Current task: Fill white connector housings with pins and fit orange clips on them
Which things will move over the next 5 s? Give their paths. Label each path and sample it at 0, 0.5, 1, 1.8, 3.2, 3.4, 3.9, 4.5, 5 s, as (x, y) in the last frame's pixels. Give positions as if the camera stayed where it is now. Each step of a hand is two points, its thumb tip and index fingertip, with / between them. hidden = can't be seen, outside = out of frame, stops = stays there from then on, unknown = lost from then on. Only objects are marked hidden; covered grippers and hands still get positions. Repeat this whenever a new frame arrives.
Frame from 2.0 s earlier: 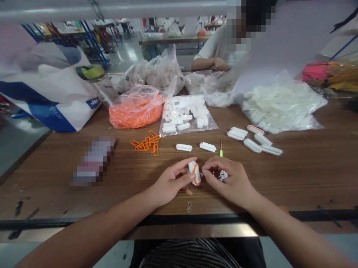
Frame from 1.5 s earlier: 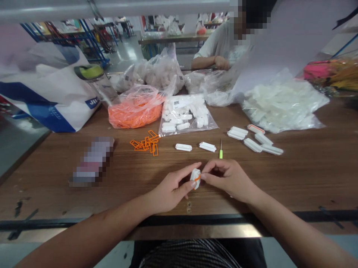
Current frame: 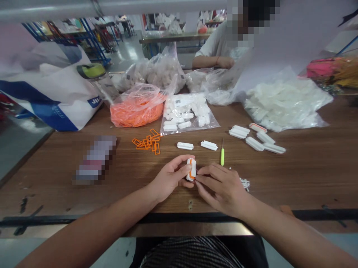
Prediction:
left hand: (194, 165)/(194, 158) (195, 165)/(191, 158) (195, 167)/(190, 159) (194, 166)/(190, 158) (196, 180)/(200, 161) (196, 180)/(203, 163) (195, 172)/(200, 159) (192, 166)/(197, 157) (191, 164)/(196, 160)
right hand: (199, 183)/(193, 183) (200, 180)/(196, 178) (199, 182)/(194, 180) (199, 181)/(196, 179) (203, 176)/(197, 172) (202, 177)/(196, 175) (204, 173)/(197, 170) (205, 171)/(197, 166) (199, 184)/(193, 183)

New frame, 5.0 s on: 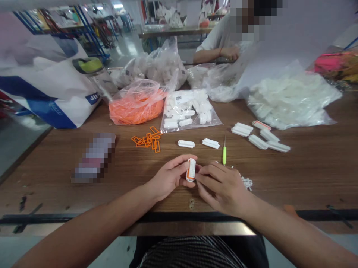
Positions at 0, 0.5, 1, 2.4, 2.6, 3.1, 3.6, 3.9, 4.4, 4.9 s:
green-handled pick tool: (224, 153) (224, 153) (224, 153) (231, 157) (229, 158) (233, 164) (234, 165) (234, 166) (233, 166) (233, 176)
left hand: (193, 163)/(197, 159) (192, 162)/(192, 156) (195, 170)/(195, 155) (196, 175)/(201, 159) (195, 175)/(201, 159) (197, 176)/(202, 158) (197, 175)/(202, 157) (198, 176)/(203, 158) (199, 176)/(203, 157) (191, 162)/(195, 152)
right hand: (200, 183)/(194, 182) (199, 183)/(192, 183) (233, 148)/(225, 149) (227, 157)/(222, 158) (226, 156)/(221, 159) (218, 163)/(216, 165) (219, 163)/(216, 166) (217, 164)/(214, 165) (217, 165)/(213, 166) (217, 173)/(211, 175)

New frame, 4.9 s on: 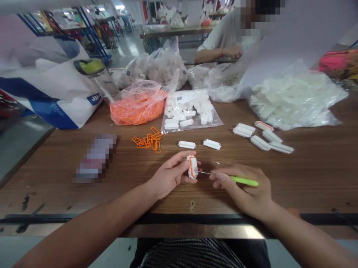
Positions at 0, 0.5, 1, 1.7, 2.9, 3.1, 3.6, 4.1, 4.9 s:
green-handled pick tool: (234, 179) (220, 207) (230, 181) (229, 173) (243, 169) (237, 172) (235, 178) (238, 181) (234, 174)
left hand: (192, 163)/(196, 154) (192, 163)/(192, 154) (190, 160)/(191, 152) (187, 160)/(193, 151) (193, 167)/(202, 157) stops
right hand: (218, 175)/(212, 177) (209, 194)/(200, 192) (215, 177)/(209, 181) (216, 169)/(212, 175) (226, 164)/(221, 167) (223, 167)/(218, 170) (219, 171)/(213, 174) (222, 173)/(215, 175) (220, 169)/(214, 172)

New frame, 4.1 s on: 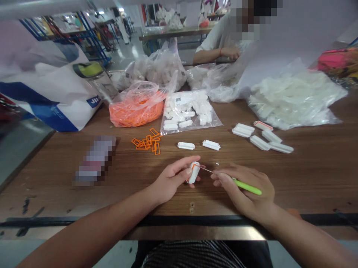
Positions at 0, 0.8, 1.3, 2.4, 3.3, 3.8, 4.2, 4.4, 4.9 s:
white connector housing with orange clip: (194, 173) (191, 172) (191, 172) (194, 174) (194, 172) (206, 173) (260, 132) (261, 135) (261, 135)
green-handled pick tool: (237, 182) (232, 175) (238, 179) (238, 181) (248, 160) (252, 161) stops
left hand: (193, 170)/(201, 158) (192, 168)/(200, 158) (192, 169)/(200, 158) (196, 174)/(202, 161) (194, 170)/(191, 162) (199, 178)/(192, 170) (201, 181)/(200, 178) stops
right hand: (221, 174)/(214, 177) (219, 171)/(213, 173) (222, 171)/(215, 174) (221, 174)/(215, 177) (240, 162)/(236, 156) (208, 174)/(202, 165) (246, 130)/(245, 127) (213, 146)/(209, 139) (210, 144)/(207, 147)

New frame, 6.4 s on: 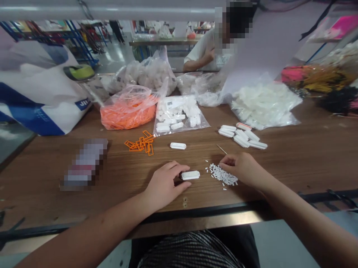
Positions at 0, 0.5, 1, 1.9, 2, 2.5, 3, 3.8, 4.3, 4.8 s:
white connector housing: (191, 175) (188, 177) (186, 177) (192, 176) (192, 176) (186, 178) (184, 178) (192, 176) (192, 176) (188, 177)
left hand: (190, 182)/(191, 171) (188, 181)/(186, 178) stops
right hand: (220, 165)/(221, 169) (191, 175)/(192, 178) (189, 175)/(189, 178) (221, 166)/(222, 173) (222, 166)/(223, 171) (188, 176)/(189, 181) (188, 178)/(190, 183) (211, 159)/(209, 164) (208, 161)/(208, 165) (194, 172)/(196, 177)

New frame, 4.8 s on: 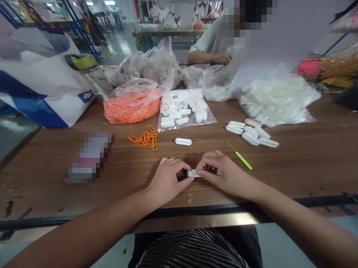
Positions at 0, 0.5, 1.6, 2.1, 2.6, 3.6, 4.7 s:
right hand: (200, 169)/(202, 174) (194, 171)/(196, 177) (196, 178)/(194, 179) (227, 161)/(226, 166) (223, 163)/(224, 167) (205, 174)/(199, 173) (222, 159)/(222, 165)

